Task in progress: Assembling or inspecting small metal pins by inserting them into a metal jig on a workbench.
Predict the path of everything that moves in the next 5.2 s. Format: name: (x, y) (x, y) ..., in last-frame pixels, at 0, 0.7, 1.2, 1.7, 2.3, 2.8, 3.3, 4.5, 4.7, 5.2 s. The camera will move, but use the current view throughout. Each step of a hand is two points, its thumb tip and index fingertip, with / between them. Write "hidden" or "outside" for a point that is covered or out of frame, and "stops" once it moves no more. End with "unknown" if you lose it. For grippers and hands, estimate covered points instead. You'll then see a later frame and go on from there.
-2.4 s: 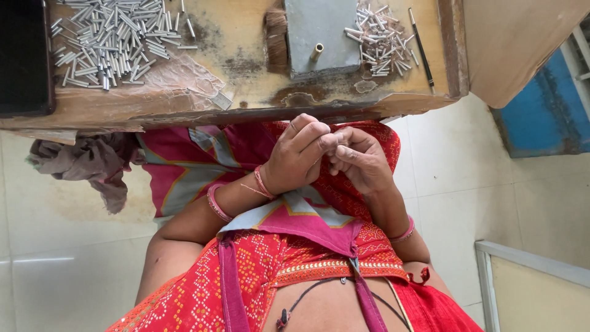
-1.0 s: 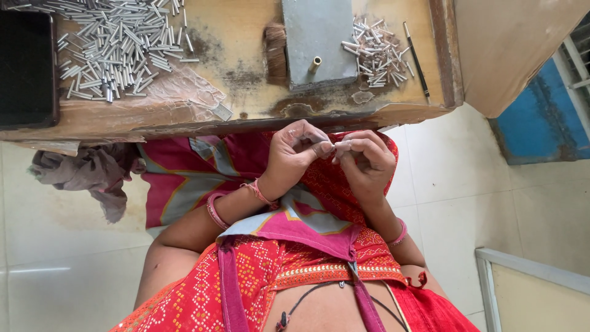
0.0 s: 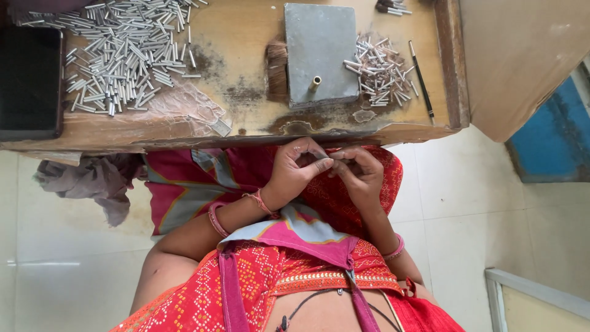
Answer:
small silver metal tube: (328, 158) (335, 154) (335, 160) (334, 167) (336, 160) (341, 160) (345, 158) (352, 153) (353, 155) (357, 160)
left hand: (329, 161)/(323, 161) (333, 155)/(330, 150) (334, 163)/(329, 161) (334, 173)/(328, 170) (336, 164)/(331, 162) (341, 163)/(337, 160) (344, 161)/(342, 158) (348, 156)/(343, 153) (349, 159)/(345, 155) (347, 162)/(348, 159)
right hand: (336, 163)/(338, 158) (343, 158)/(343, 153) (343, 165)/(343, 159) (344, 174)/(347, 167) (345, 166)/(343, 159) (349, 164)/(348, 159) (354, 163)/(355, 158) (362, 157)/(362, 148) (363, 157)/(362, 150) (357, 163)/(363, 157)

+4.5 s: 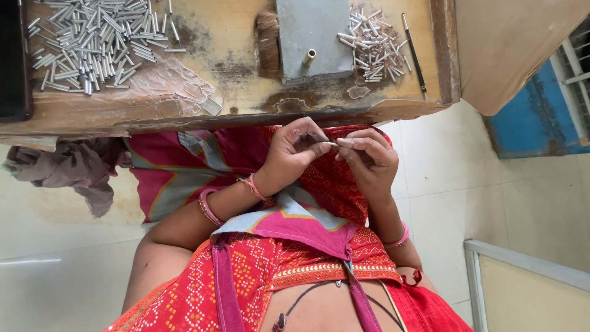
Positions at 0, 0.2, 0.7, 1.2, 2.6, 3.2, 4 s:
left hand: (328, 147)/(323, 144) (329, 150)/(325, 146) (326, 154)/(328, 151) (327, 153)/(324, 148) (327, 139)/(322, 136) (329, 140)/(323, 137) (334, 135)/(328, 136)
right hand: (341, 148)/(341, 139) (342, 148)/(341, 141) (337, 154)/(342, 148) (338, 150)/(340, 148) (333, 139)/(336, 132) (332, 139)/(335, 133) (344, 137)/(346, 131)

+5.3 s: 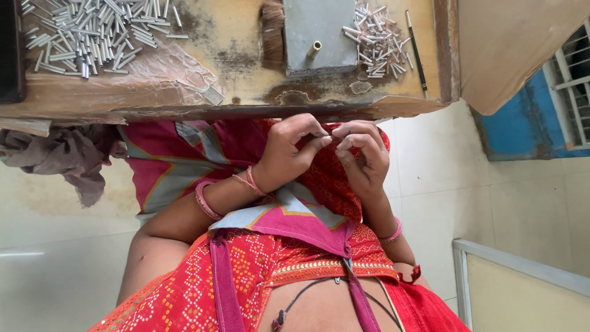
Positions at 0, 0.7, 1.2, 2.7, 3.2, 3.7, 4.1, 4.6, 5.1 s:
right hand: (335, 148)/(343, 147) (335, 144)/(338, 138) (339, 143)/(337, 137) (344, 136)/(345, 124) (343, 133)/(344, 128) (337, 138)/(342, 133) (341, 138)/(346, 134) (339, 141)/(343, 138) (332, 144)/(337, 141)

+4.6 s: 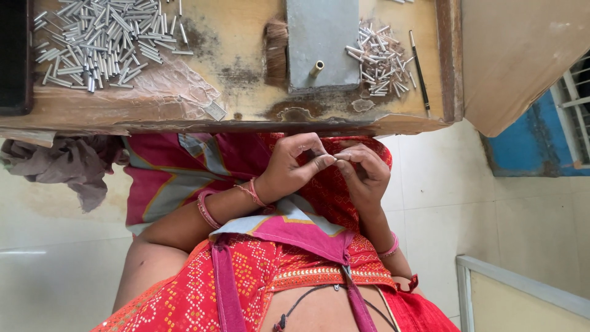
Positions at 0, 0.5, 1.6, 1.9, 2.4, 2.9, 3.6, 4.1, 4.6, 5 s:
right hand: (336, 160)/(341, 157) (330, 163)/(335, 160) (332, 158)/(331, 156) (331, 157)/(328, 155) (333, 157)/(329, 154) (333, 156)/(330, 153) (334, 155)/(330, 154) (336, 154)/(336, 151) (342, 151)/(347, 148) (336, 158)/(342, 152)

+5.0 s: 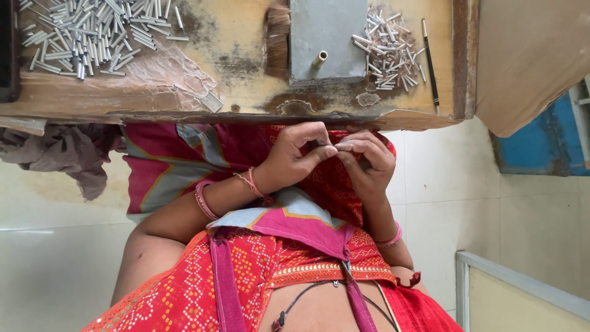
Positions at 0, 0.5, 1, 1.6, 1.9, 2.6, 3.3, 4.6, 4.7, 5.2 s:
small silver metal tube: (335, 147) (341, 152) (339, 152) (327, 128) (351, 124) (409, 113) (407, 108) hidden hidden hidden
left hand: (333, 150)/(324, 148) (337, 154)/(326, 154) (339, 154)/(327, 151) (325, 129)/(315, 135) (347, 198)/(349, 183) (339, 179)/(341, 167) (450, 229)/(467, 223) outside outside outside
right hand: (336, 152)/(342, 147) (343, 152)/(349, 150) (342, 153)/(347, 149) (327, 137)/(333, 134) (375, 131)/(383, 131) (413, 119)/(424, 120) (412, 112)/(423, 116) (338, 50)/(337, 32) (338, 53)/(342, 37) (293, 77)/(291, 65)

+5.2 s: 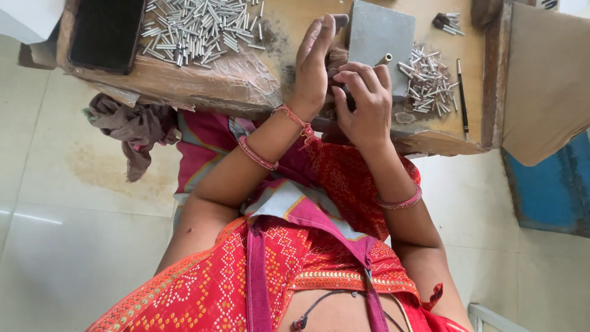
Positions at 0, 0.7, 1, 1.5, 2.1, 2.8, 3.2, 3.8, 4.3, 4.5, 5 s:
tuft of brown bristles: hidden hidden (354, 94) (365, 129) (372, 114) (348, 124) (358, 123) (362, 115) (367, 126) (370, 131) (376, 144)
left hand: (325, 25)/(343, 21) (326, 91)/(328, 78) (336, 88)/(339, 75) (359, 126)/(360, 121) (319, 85)/(316, 83) (347, 126)/(347, 128) (267, 48)/(268, 41) (339, 97)/(341, 92) (357, 139)/(368, 127) (360, 147)/(374, 126) (362, 144)/(359, 138)
right hand: (337, 89)/(339, 78) (337, 91)/(339, 86) (366, 94)/(366, 90) (356, 148)/(361, 145) (383, 116)/(385, 116) (348, 136)/(356, 128) (364, 123)/(367, 119) (368, 114)/(369, 114) (377, 128)/(372, 129) (376, 140)/(369, 129) (387, 149)/(387, 145)

